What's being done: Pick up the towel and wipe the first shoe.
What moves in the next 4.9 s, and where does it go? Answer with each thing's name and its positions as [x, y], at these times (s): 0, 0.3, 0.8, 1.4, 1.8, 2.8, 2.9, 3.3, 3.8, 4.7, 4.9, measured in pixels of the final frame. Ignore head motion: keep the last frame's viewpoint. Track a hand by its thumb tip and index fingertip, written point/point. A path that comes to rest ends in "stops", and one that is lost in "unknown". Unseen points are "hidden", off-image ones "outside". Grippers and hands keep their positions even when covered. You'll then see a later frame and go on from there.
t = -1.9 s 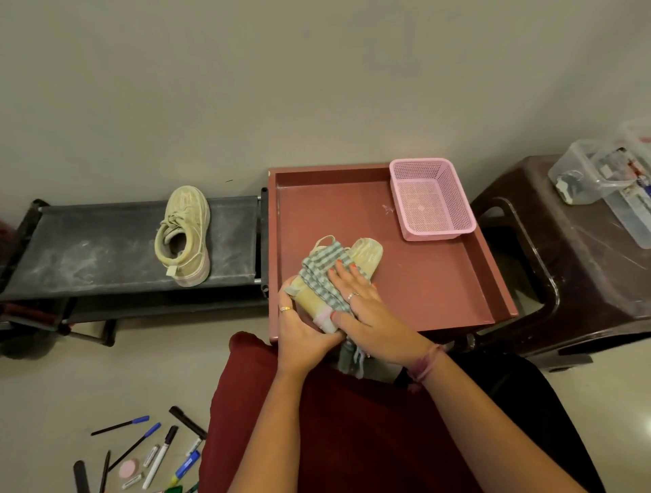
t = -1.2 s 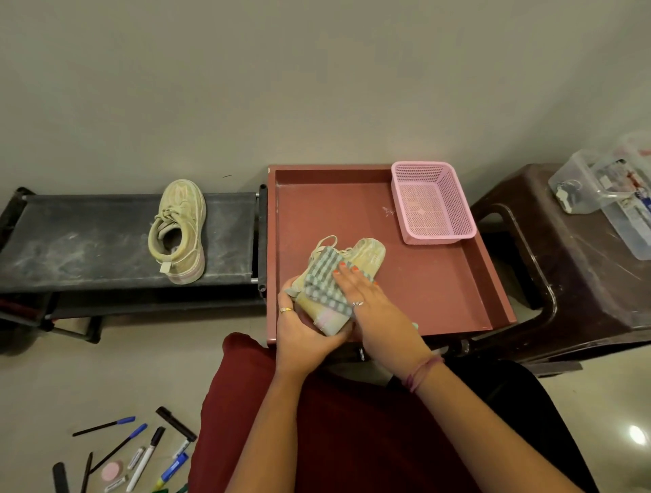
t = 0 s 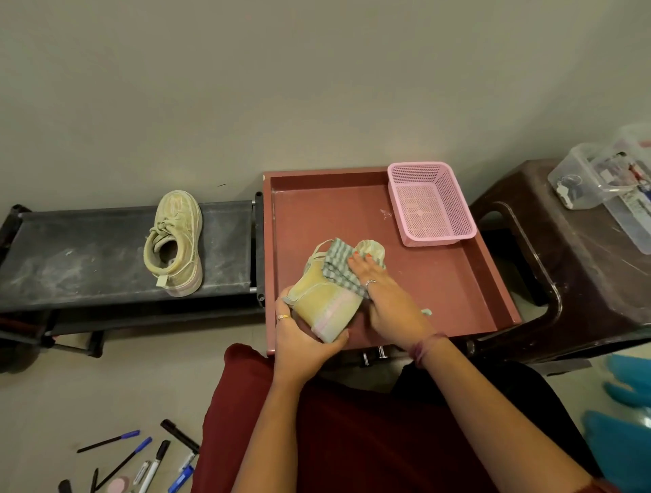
pale yellow sneaker: [334, 288] [337, 286] [332, 286] [338, 280] [336, 285] [338, 287] [335, 285] [338, 275] [335, 282] [330, 281] [335, 277]
green checked towel: [346, 271] [342, 293] [329, 283] [323, 295] [321, 276] [334, 259] [328, 258] [331, 296] [332, 279] [346, 260] [323, 283]
right hand: [379, 300]/[351, 255] [379, 320]/[346, 277] [359, 310]/[336, 264] [329, 320]/[308, 273] [342, 298]/[316, 256] [357, 275]/[336, 249] [343, 284]/[324, 255] [347, 324]/[331, 280] [355, 327]/[337, 273] [358, 299]/[349, 248] [350, 315]/[327, 264]

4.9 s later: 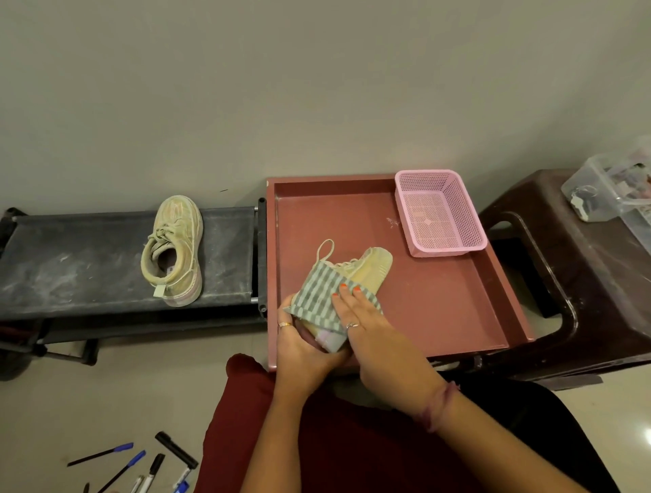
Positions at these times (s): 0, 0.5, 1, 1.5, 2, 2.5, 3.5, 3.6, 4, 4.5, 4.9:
green checked towel: [330, 298] [319, 316] [322, 312] [350, 266] [348, 269] [357, 288] [352, 289] [364, 273] [379, 257] [338, 281] [330, 311]
left hand: [355, 350]/[312, 295] [335, 342]/[315, 309] [347, 346]/[303, 294] [356, 347]/[307, 290] [358, 356]/[319, 296] [349, 353]/[305, 290] [358, 349]/[318, 291] [358, 349]/[318, 291] [359, 348]/[317, 290] [363, 351]/[321, 292] [348, 333]/[314, 294]
right hand: [358, 332]/[335, 277] [328, 345]/[306, 302] [361, 311]/[318, 297] [382, 286]/[354, 248] [367, 286]/[344, 253] [395, 312]/[359, 276] [381, 315]/[366, 264] [400, 294]/[378, 250] [393, 278]/[382, 243] [355, 311]/[344, 261] [329, 370]/[322, 308]

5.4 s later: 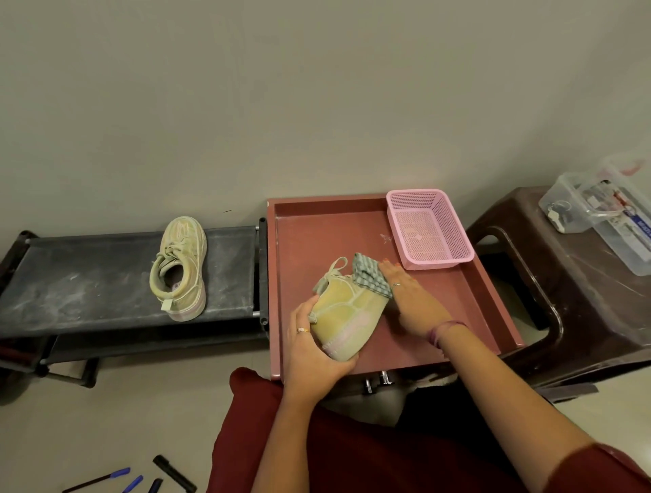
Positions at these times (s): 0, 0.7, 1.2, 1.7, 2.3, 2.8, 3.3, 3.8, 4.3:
pale yellow sneaker: [349, 308] [344, 308] [340, 301] [349, 310] [357, 311] [354, 314] [363, 314] [357, 319] [345, 326]
green checked towel: [373, 276] [358, 287] [330, 342] [383, 276] [368, 283] [364, 292] [367, 332] [442, 338] [376, 311]
left hand: [358, 355]/[319, 298] [357, 354]/[316, 299] [339, 344]/[325, 330] [356, 357]/[321, 300] [354, 356]/[326, 301] [316, 361]/[302, 299] [349, 332]/[303, 290] [366, 310]/[358, 285] [341, 320]/[344, 300]
right hand: [404, 305]/[379, 262] [392, 298]/[368, 270] [354, 368]/[328, 332] [414, 302]/[396, 261] [398, 297]/[378, 264] [378, 322]/[370, 280] [376, 352]/[361, 311] [444, 316]/[439, 306] [395, 329]/[380, 318]

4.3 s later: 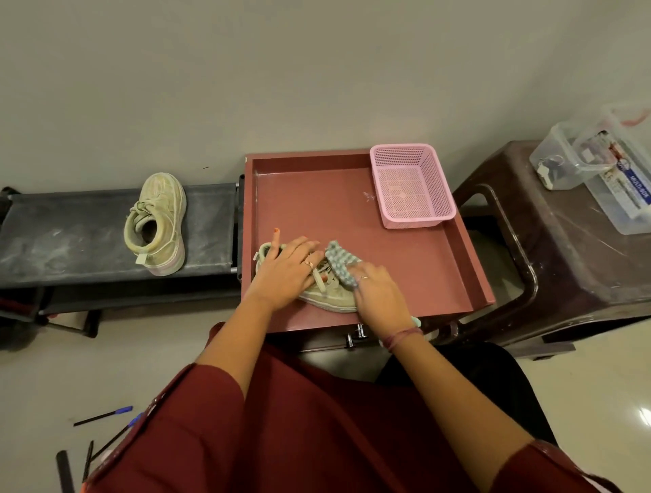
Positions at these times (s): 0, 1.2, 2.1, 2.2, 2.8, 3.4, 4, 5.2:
green checked towel: [347, 267] [383, 284] [362, 276] [377, 276] [387, 282] [373, 282] [302, 315] [370, 306]
left hand: [312, 275]/[317, 257] [318, 262]/[318, 252] [309, 265]/[317, 246] [308, 264]/[317, 246] [309, 265]/[317, 246] [310, 265]/[317, 245] [309, 264]/[319, 247] [337, 309]/[327, 301]
right hand: [363, 285]/[351, 274] [382, 316]/[368, 299] [381, 282]/[372, 279] [395, 266]/[385, 254] [416, 293]/[383, 264] [382, 322]/[375, 270] [287, 349]/[297, 300] [366, 325]/[358, 281]

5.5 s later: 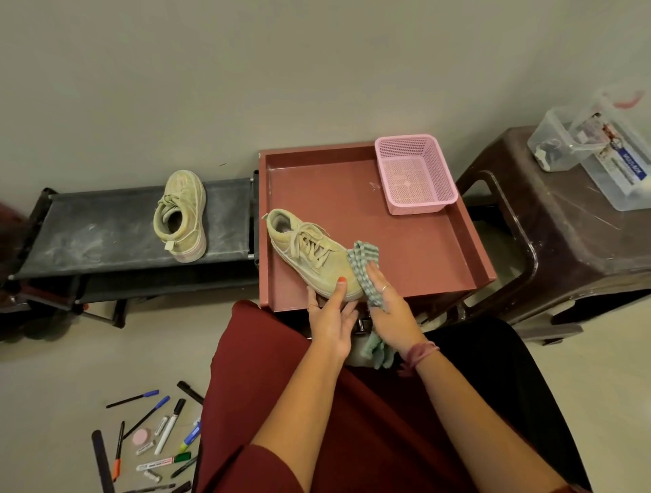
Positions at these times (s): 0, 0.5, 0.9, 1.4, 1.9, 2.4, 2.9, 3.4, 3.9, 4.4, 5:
pale yellow sneaker: [314, 256] [322, 260] [325, 255] [325, 254] [323, 257] [339, 260] [332, 256] [326, 254] [318, 254] stops
green checked towel: [369, 283] [351, 262] [351, 282] [351, 270] [326, 253] [327, 271] [327, 252] [310, 249] [354, 234] [319, 251] [315, 256]
left hand: [346, 282]/[321, 277] [337, 289]/[337, 285] [337, 295]/[345, 291] [336, 286]/[343, 281] [316, 288]/[326, 291] [313, 289]/[327, 287] [293, 273]/[307, 283] [311, 272]/[309, 274] [302, 267]/[302, 270] [304, 265]/[300, 267] [301, 262]/[295, 266]
right hand: [374, 312]/[362, 266] [381, 297]/[353, 252] [347, 319]/[323, 290] [346, 285]/[330, 267] [360, 280]/[330, 245] [335, 296]/[306, 276] [356, 283]/[327, 243] [332, 288]/[303, 243] [378, 275]/[358, 225] [349, 294]/[323, 246] [337, 294]/[314, 249]

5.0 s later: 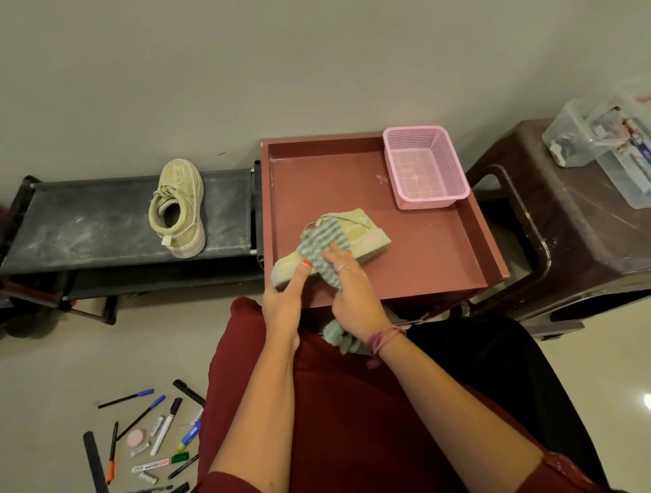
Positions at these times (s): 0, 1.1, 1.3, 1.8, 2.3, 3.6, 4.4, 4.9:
pale yellow sneaker: [334, 249] [341, 250] [343, 251] [346, 250] [347, 250] [341, 250] stops
green checked towel: [327, 254] [326, 247] [335, 246] [328, 249] [323, 253] [396, 251] [397, 261] [356, 252]
left hand: [313, 261]/[304, 264] [321, 273]/[309, 271] [325, 276]/[309, 266] [331, 275]/[309, 264] [332, 277]/[310, 266] [322, 270]/[305, 267] [311, 265]/[305, 266] [313, 264]/[309, 263]
right hand: [349, 294]/[326, 246] [354, 294]/[327, 241] [377, 283]/[342, 236] [362, 297]/[335, 243] [364, 296]/[327, 246] [395, 262]/[387, 242] [417, 267]/[408, 232] [348, 289]/[355, 243]

